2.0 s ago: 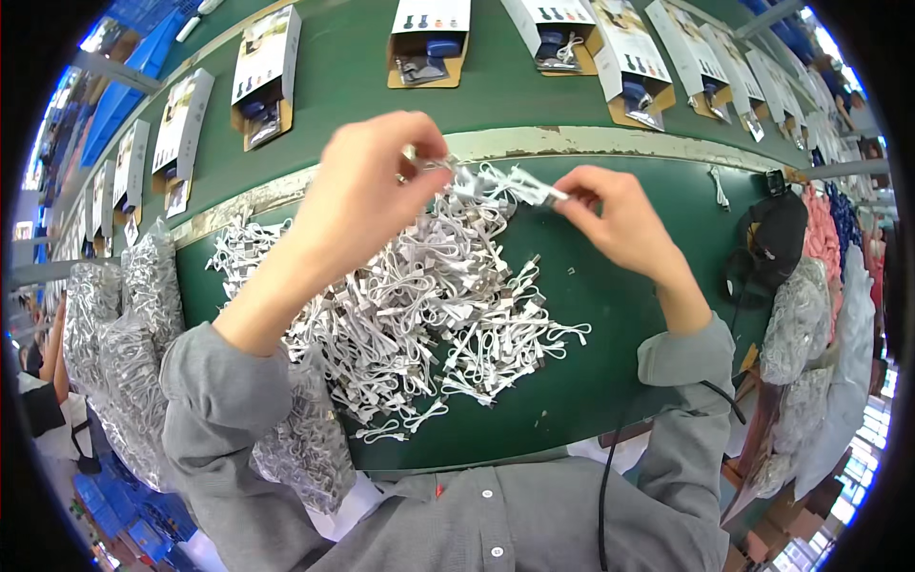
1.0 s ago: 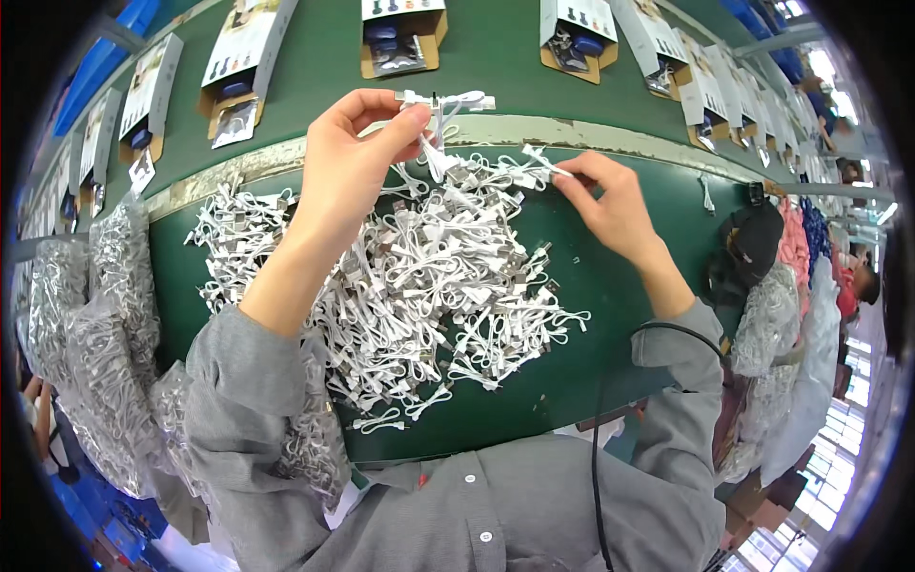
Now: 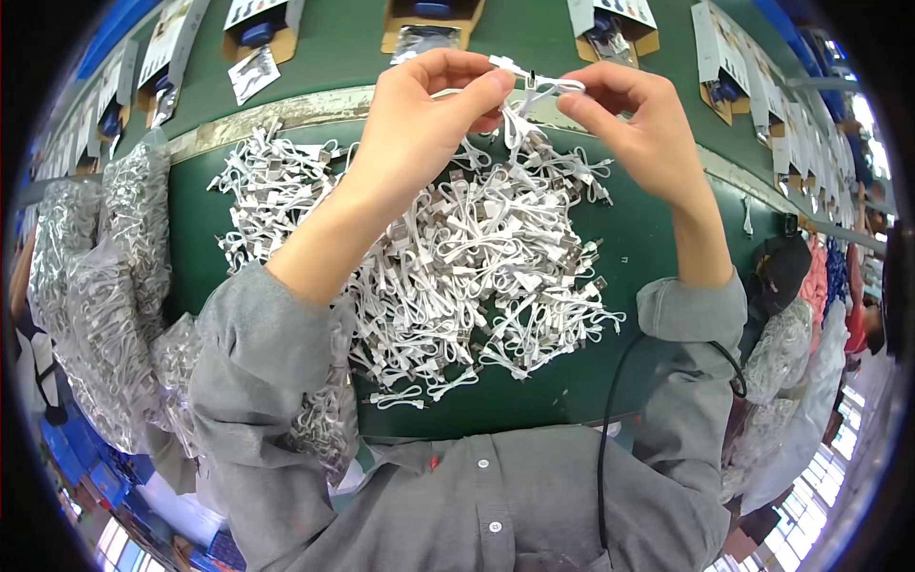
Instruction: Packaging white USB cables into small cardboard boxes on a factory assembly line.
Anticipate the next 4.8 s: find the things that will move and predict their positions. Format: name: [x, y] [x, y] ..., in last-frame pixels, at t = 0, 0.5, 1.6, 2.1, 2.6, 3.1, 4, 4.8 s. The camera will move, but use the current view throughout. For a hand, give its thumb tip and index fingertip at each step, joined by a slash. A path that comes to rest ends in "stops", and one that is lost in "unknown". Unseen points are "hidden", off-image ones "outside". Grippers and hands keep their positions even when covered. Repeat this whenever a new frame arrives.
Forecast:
bunch of white USB cables: [518, 100] [483, 98] [294, 31] hidden hidden hidden hidden hidden
white USB cable: [555, 86] [496, 25] hidden hidden hidden hidden hidden hidden
bunch of white USB cables: hidden hidden hidden hidden hidden [560, 160] [507, 95] [475, 121]
small foil sachet: [253, 74] [253, 74] [253, 74] [562, 62] hidden hidden hidden hidden
left hand: [508, 78]/[499, 75] [467, 98]/[458, 72] [295, 50]/[282, 57] [390, 73]/[368, 50] [481, 68]/[437, 25] [558, 185]/[530, 117] [533, 103]/[507, 90] [518, 69]/[496, 90]
right hand: [564, 100]/[563, 91] [503, 33]/[508, 23] [538, 44]/[544, 70] [562, 102]/[570, 72] [610, 82]/[635, 62] [584, 188]/[591, 169] [591, 38]/[593, 40] [565, 157]/[576, 155]

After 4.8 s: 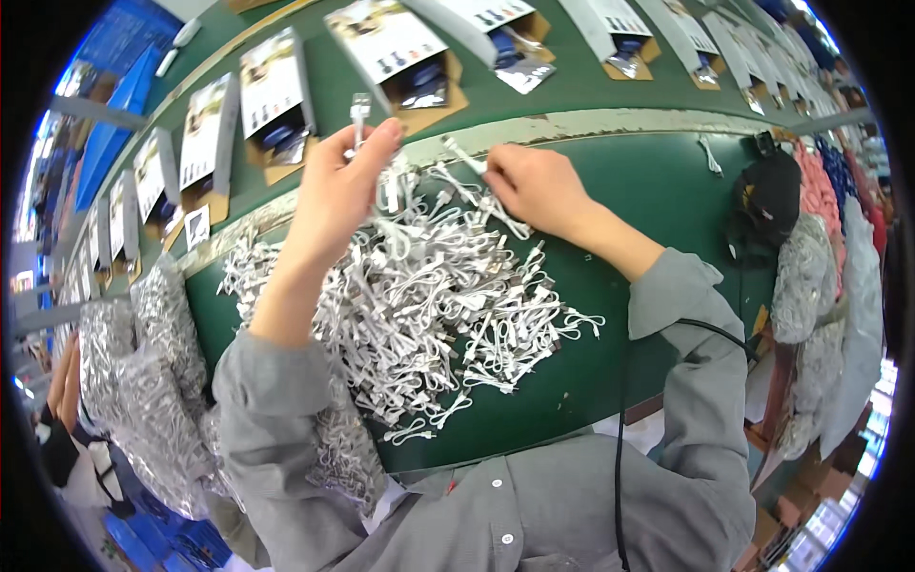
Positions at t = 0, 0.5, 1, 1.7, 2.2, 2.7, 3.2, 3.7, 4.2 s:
bunch of white USB cables: [383, 179] [402, 155] [431, 171] [471, 156] [464, 121] [482, 142] [518, 140] [522, 54] hidden
white USB cable: [466, 157] [480, 82] hidden hidden hidden hidden hidden hidden hidden
white USB cable: hidden hidden hidden hidden hidden [499, 117] [556, 92] [615, 80] hidden
small foil sachet: [197, 226] [197, 226] [197, 226] [197, 226] [197, 226] [197, 226] [197, 226] [197, 226] [604, 84]
left hand: [393, 127]/[396, 147] [409, 123]/[410, 144] [464, 169]/[433, 161] [491, 166]/[476, 139] [481, 134]/[466, 124] [505, 140]/[489, 137] [526, 139]/[517, 133] [507, 76]/[508, 67] [560, 75]/[564, 71]
right hand: [489, 176]/[499, 170] [495, 95]/[508, 96] [473, 167]/[458, 154] [502, 160]/[501, 153] [547, 87]/[556, 58] [523, 130]/[524, 121] [580, 102]/[580, 105] [620, 96]/[628, 109] [585, 110]/[595, 90]

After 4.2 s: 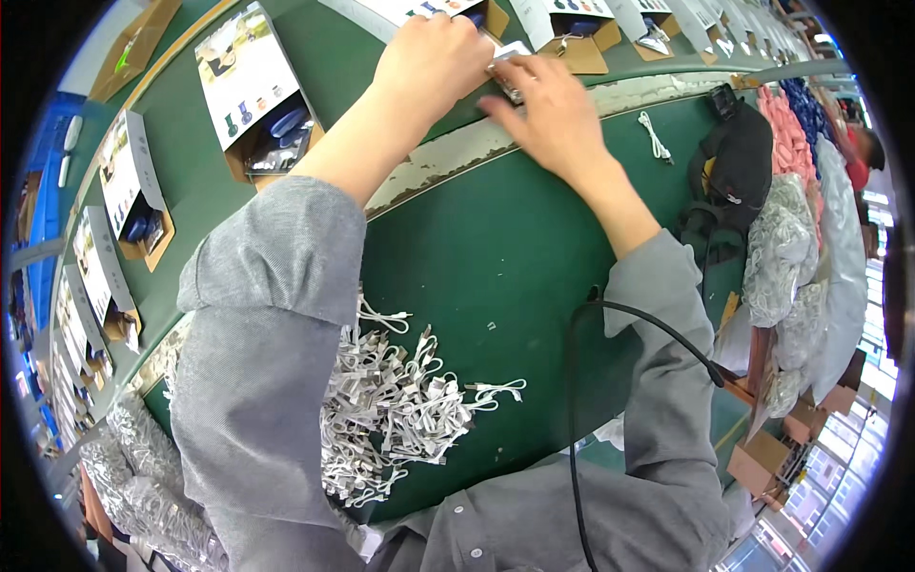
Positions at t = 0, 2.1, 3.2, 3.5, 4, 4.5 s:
bunch of white USB cables: hidden [668, 57] [659, 47] [465, 19] hidden hidden
white USB cable: hidden hidden [691, 8] [628, 6] hidden hidden
left hand: [447, 62]/[452, 56] [656, 48]/[644, 53] [656, 25]/[646, 41] [504, 25]/[481, 14] [443, 37]/[430, 34] [325, 545]/[314, 502]
right hand: [489, 103]/[502, 70] [702, 24]/[699, 17] [682, 14]/outside [633, 22]/[643, 28] [593, 3]/outside [476, 305]/[486, 279]

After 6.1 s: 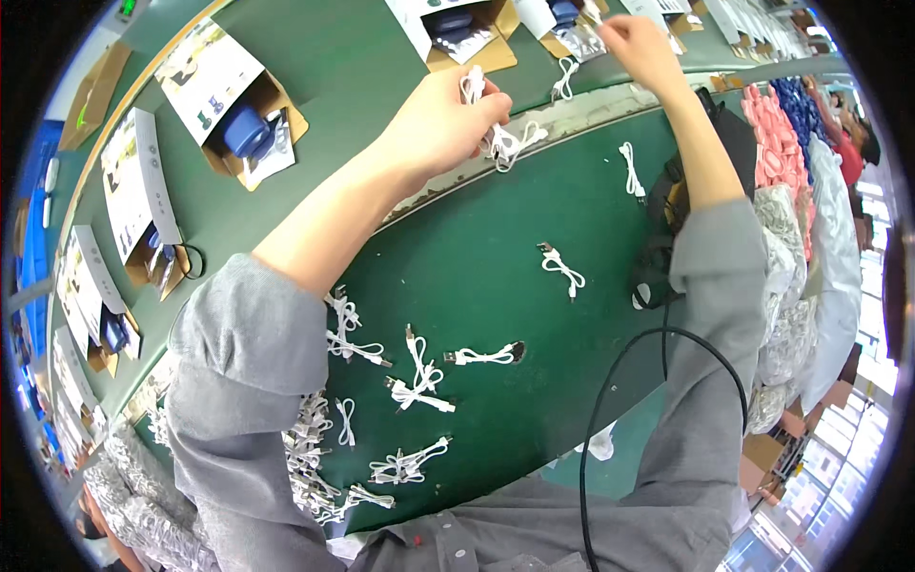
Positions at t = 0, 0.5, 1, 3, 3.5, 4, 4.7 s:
bunch of white USB cables: [493, 122] [372, 185] [297, 177] [116, 320] hidden hidden hidden
white USB cable: hidden hidden [346, 177] [161, 262] hidden hidden hidden
white USB cable: [482, 356] [482, 356] [482, 356] [482, 356] [482, 356] [280, 511] [113, 442]
left hand: [511, 100]/[499, 108] [376, 166]/[372, 172] [306, 163]/[317, 157] [128, 344]/[130, 331] [142, 325]/[139, 318] [269, 546]/[208, 508] [245, 541]/[199, 514]
right hand: [598, 29]/[605, 31] [572, 83]/[579, 68] [392, 129]/[395, 110] [166, 275]/[172, 253] [183, 388]/[160, 365] [319, 519]/[316, 521] [116, 450]/[118, 434]

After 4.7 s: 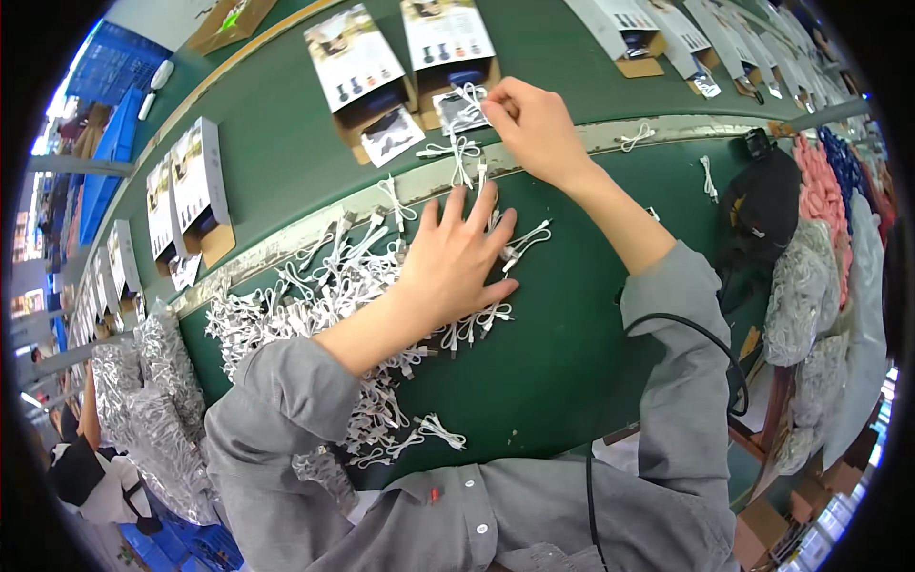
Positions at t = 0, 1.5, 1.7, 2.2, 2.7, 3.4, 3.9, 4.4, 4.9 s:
white USB cable: [635, 137] [635, 137] [635, 137] [635, 137] [635, 137] [635, 137] [635, 137] [579, 150] [613, 149]
white USB cable: hidden hidden [497, 265] [475, 141] [460, 133] [564, 145] [611, 86] hidden hidden
bunch of white USB cables: hidden hidden hidden [484, 297] [484, 297] [484, 297] [484, 297] [502, 296] [463, 219]
left hand: [508, 280]/[507, 213] [485, 243]/[492, 231] [473, 253]/[480, 235] [349, 214]/[349, 196] [376, 168]/[373, 162] [462, 147]/[462, 144] [547, 126]/[529, 115] [459, 287]/[465, 279] [489, 267]/[487, 260]
right hand: [488, 104]/[495, 103] [518, 234]/[514, 189] [504, 287]/[504, 260] [481, 174]/[494, 173] [470, 142]/[476, 138] [574, 148]/[569, 138] [618, 90]/[621, 85] [597, 162]/[586, 142] [616, 145]/[609, 137]

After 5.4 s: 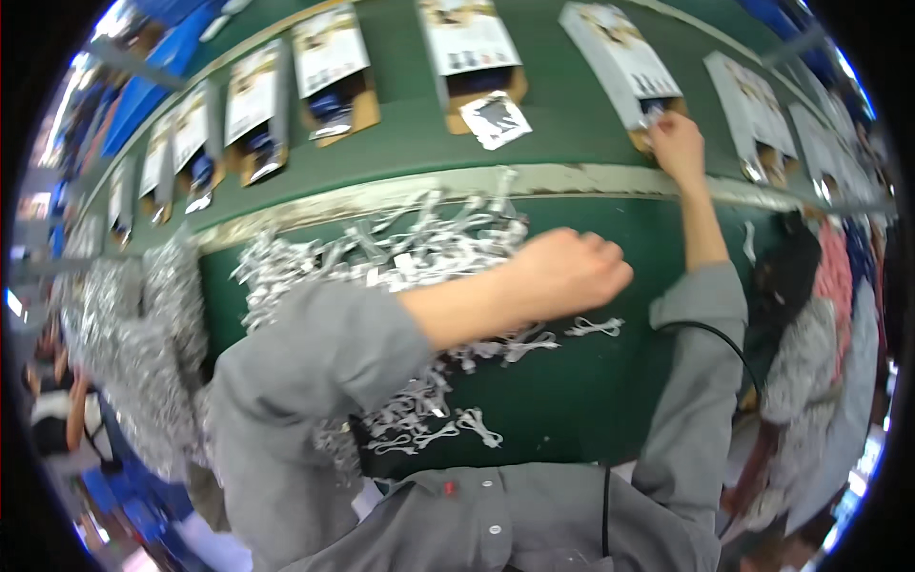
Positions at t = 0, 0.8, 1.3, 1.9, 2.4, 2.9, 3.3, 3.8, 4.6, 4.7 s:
white USB cable: [738, 311] [738, 311] [653, 155] [606, 114] hidden hidden hidden hidden hidden hidden
bunch of white USB cables: [605, 227] [592, 202] [586, 176] [572, 121] hidden hidden hidden hidden hidden hidden
white USB cable: [595, 327] [595, 327] [595, 327] [595, 327] [595, 327] [595, 327] [642, 217] [590, 102] hidden hidden
white USB cable: hidden [557, 273] [557, 273] [557, 273] [557, 273] [557, 273] [572, 284] [474, 101] hidden hidden
white USB cable: hidden hidden hidden hidden hidden hidden hidden hidden [591, 274] [613, 264]
left hand: [594, 283]/[598, 274] [590, 182]/[568, 182] [585, 147]/[563, 159] [574, 112]/[552, 113] [504, 128]/[503, 127] [573, 118]/[564, 113] [545, 274]/[556, 267] [464, 106]/[453, 105] [427, 197]/[445, 184] [431, 187]/[453, 170]
right hand: [654, 122]/[659, 126] [705, 183]/[708, 177] [658, 178]/[656, 169] [618, 125]/[609, 128] [606, 110]/[617, 88] [603, 321]/[605, 277] [644, 241]/[646, 239] [600, 106]/[604, 103] [614, 273]/[612, 262] [636, 263]/[636, 256]

